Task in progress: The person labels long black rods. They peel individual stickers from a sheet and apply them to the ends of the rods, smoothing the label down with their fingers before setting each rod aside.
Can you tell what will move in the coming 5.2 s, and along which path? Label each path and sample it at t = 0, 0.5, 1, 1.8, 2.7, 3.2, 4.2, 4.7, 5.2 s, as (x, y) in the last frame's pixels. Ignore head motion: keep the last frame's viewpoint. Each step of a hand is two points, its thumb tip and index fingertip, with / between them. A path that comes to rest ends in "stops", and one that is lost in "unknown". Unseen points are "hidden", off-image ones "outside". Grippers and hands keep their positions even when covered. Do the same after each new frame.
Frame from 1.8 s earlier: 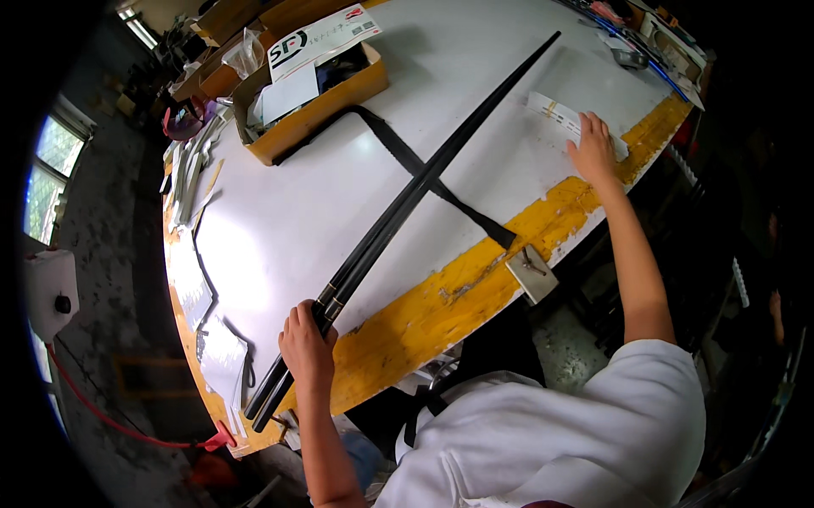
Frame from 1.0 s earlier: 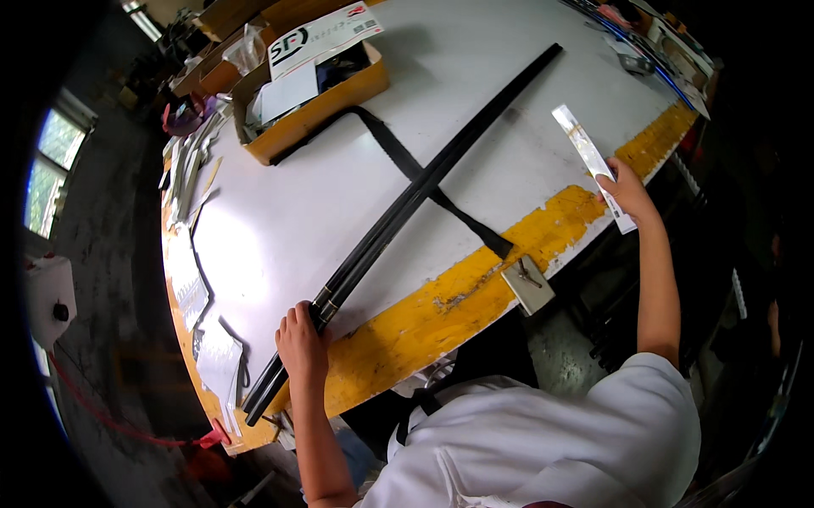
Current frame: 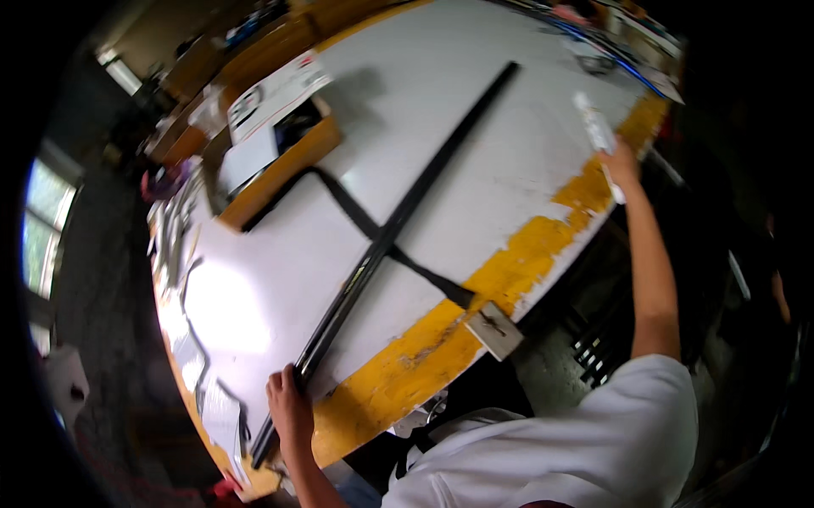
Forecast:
long black rod with gold bands: (375, 258) (359, 297) (348, 320) (328, 352) (375, 430) (370, 422) (380, 409) (366, 419) (356, 425)
long black rod with gold bands: (370, 253) (362, 290) (361, 309) (337, 323) (330, 329) stops
bundle of white label strips: (600, 142) (449, 95) (264, 149) hidden hidden hidden hidden hidden hidden
left hand: (300, 393)/(293, 369) (295, 396)/(296, 369) (304, 400)/(299, 378) (297, 409)/(289, 394) (328, 473)/(303, 464) (322, 461)/(315, 448) (316, 457)/(310, 443) (313, 458)/(303, 446) (305, 463)/(291, 451)
right hand: (599, 149)/(612, 136) (482, 115)/(480, 88) (283, 143)/(270, 135) (399, 285)/(365, 268) (498, 328)/(474, 327) (483, 338)/(461, 336) (465, 348)/(447, 346) (464, 352)/(446, 347) (461, 356)/(442, 341)

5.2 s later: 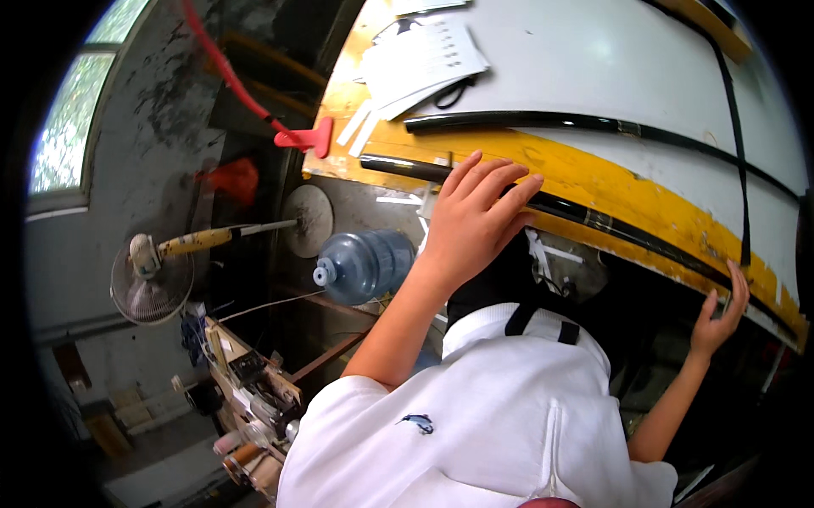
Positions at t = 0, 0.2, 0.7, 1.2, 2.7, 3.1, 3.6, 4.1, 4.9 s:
white sheet of gold stickers: (426, 57) (426, 57) (428, 56) (416, 40) (672, 276) (665, 271) (657, 278) (654, 283) (653, 286)
left hand: (516, 203)/(533, 175) (423, 138)/(424, 121) (419, 88)/(410, 64) (408, 74)/(407, 65) (597, 301)/(645, 250) (614, 298)/(647, 250) (592, 308)/(633, 238) (593, 325)/(639, 251) (613, 327)/(647, 244)
right hand: (719, 287)/(733, 265) (725, 274)/(729, 257) (678, 230)/(676, 215) (663, 220)/(661, 205) (701, 303)/(734, 257) (697, 288)/(737, 263) (691, 291)/(722, 274) (690, 294)/(716, 276) (688, 287)/(714, 267)

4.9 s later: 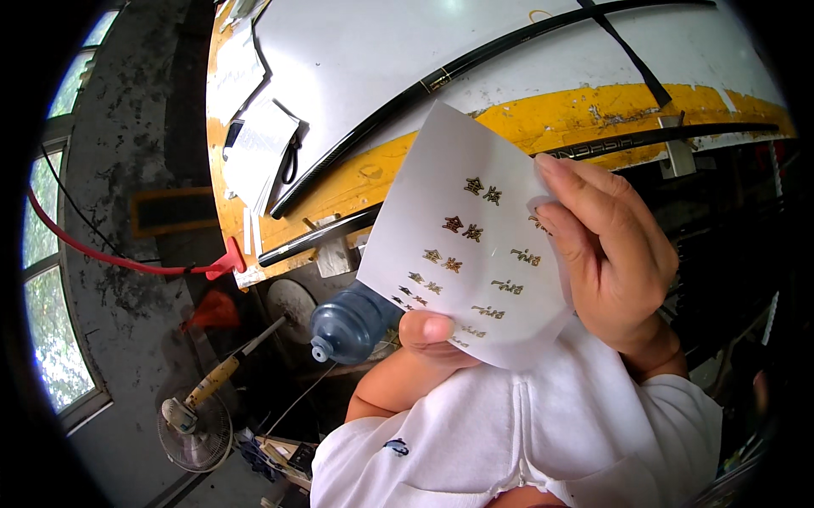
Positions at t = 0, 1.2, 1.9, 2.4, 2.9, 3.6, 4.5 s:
long black rod with gold bands: (585, 149) (585, 149) (585, 149) (585, 149) (585, 149) (585, 149) (664, 137)
white sheet of gold stickers: (467, 244) (471, 238) (459, 222) (292, 132) (321, 114) stops
clear sticker with gold lettering: hidden (537, 221) (617, 196) (544, 177) (514, 222) (473, 215) (672, 218)
left hand: (438, 312)/(487, 183) (421, 292)/(466, 201) (393, 249)/(427, 211) (260, 136)/(261, 135) (414, 220)/(394, 179) (472, 249)/(459, 230) (572, 256)/(567, 207)
right hand: (546, 201)/(553, 160) (545, 208)/(553, 179) (642, 179)/(630, 153) (560, 171)/(567, 148) (523, 202)/(526, 182) (493, 205)/(497, 193) (673, 198)/(678, 182)

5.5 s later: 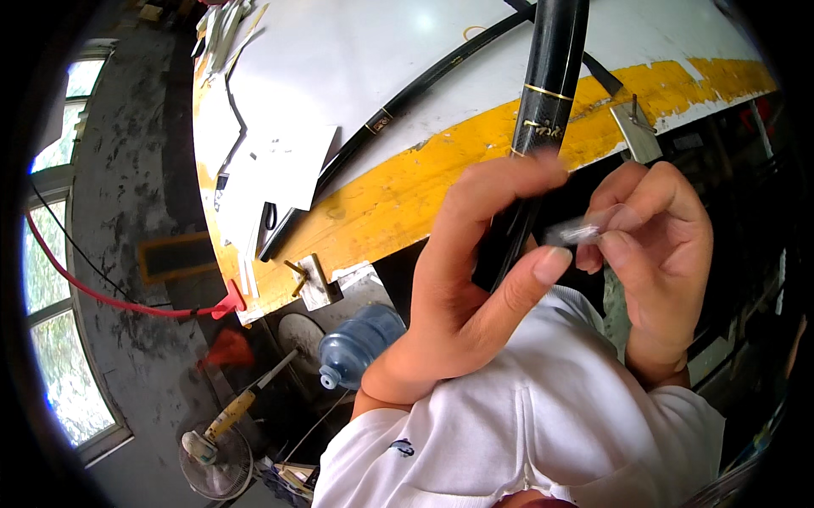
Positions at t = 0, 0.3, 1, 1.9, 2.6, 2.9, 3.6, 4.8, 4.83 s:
long black rod with gold bands: (557, 51) (543, 54) (526, 38) (515, 36) (542, 46) (536, 53) (537, 58) (508, 78) (504, 79)
clear sticker with gold lettering: (579, 230) (583, 234) (484, 199) (478, 185) (494, 193) (501, 195) (495, 205) (475, 232) (471, 233)
left hand: (556, 252)/(531, 163) (519, 212)/(497, 134) (432, 229)/(413, 186) (411, 204)/(417, 200) (429, 203)/(442, 204) (426, 207)/(440, 212) (428, 213)/(430, 223) (414, 217)/(430, 224) (414, 217)/(430, 224)
right hand: (607, 228)/(626, 224) (601, 211)/(623, 195) (522, 177)/(552, 178) (519, 187)/(548, 175) (530, 195)/(566, 180) (547, 197)/(577, 184) (533, 207)/(564, 186) (527, 225)/(549, 217) (524, 224)/(546, 214)

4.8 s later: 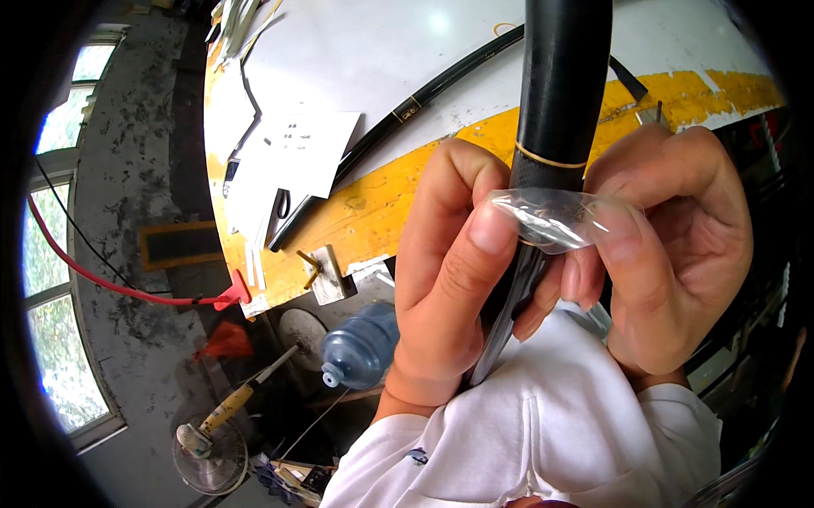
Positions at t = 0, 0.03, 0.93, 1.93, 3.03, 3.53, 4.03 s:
long black rod with gold bands: (565, 70) (561, 70) (547, 78) (527, 71) (549, 88) (605, 80) (563, 80)
clear sticker with gold lettering: (553, 217) (549, 218) (531, 215) (529, 186) (536, 203) (573, 210) (551, 183)
left hand: (492, 195)/(493, 209) (491, 195)/(492, 209) (487, 197)/(493, 209) (456, 201)/(491, 196) (519, 241)/(514, 183) (572, 292)/(583, 216) (565, 258)/(547, 190)
right hand: (612, 211)/(625, 206) (610, 209)/(623, 202) (579, 205)/(608, 183) (577, 221)/(586, 187) (576, 208)/(586, 199) (589, 226)/(534, 188) (525, 200)/(518, 195)

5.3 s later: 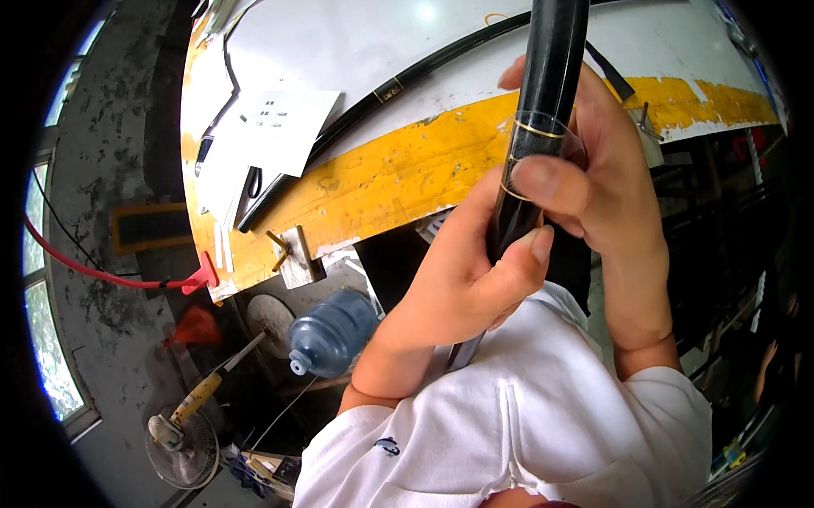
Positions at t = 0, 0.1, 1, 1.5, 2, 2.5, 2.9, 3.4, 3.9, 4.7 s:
long black rod with gold bands: (553, 61) (550, 57) (617, 87) (638, 106) (595, 141) (606, 105) (600, 115) (592, 126) (590, 127) (609, 142)
clear sticker with gold lettering: (541, 155) (536, 146) (581, 181) (601, 191) hidden hidden hidden hidden hidden hidden
left hand: (545, 243)/(548, 187) (538, 245)/(538, 189) (582, 258)/(558, 247) (587, 269)/(575, 251) (460, 310)/(460, 284) (411, 292)/(403, 277) (389, 274)/(395, 269) (380, 290)/(382, 282) (388, 289)/(383, 277) (411, 301)/(398, 287)
right hand: (512, 173)/(503, 75) (500, 171)/(494, 79) (662, 62)/(597, 46) (580, 193)/(566, 83) (664, 62)/(637, 62) (566, 165)/(571, 180) (581, 181)/(579, 183) (598, 202)/(596, 201) (611, 212)/(607, 201) (615, 219)/(611, 202)

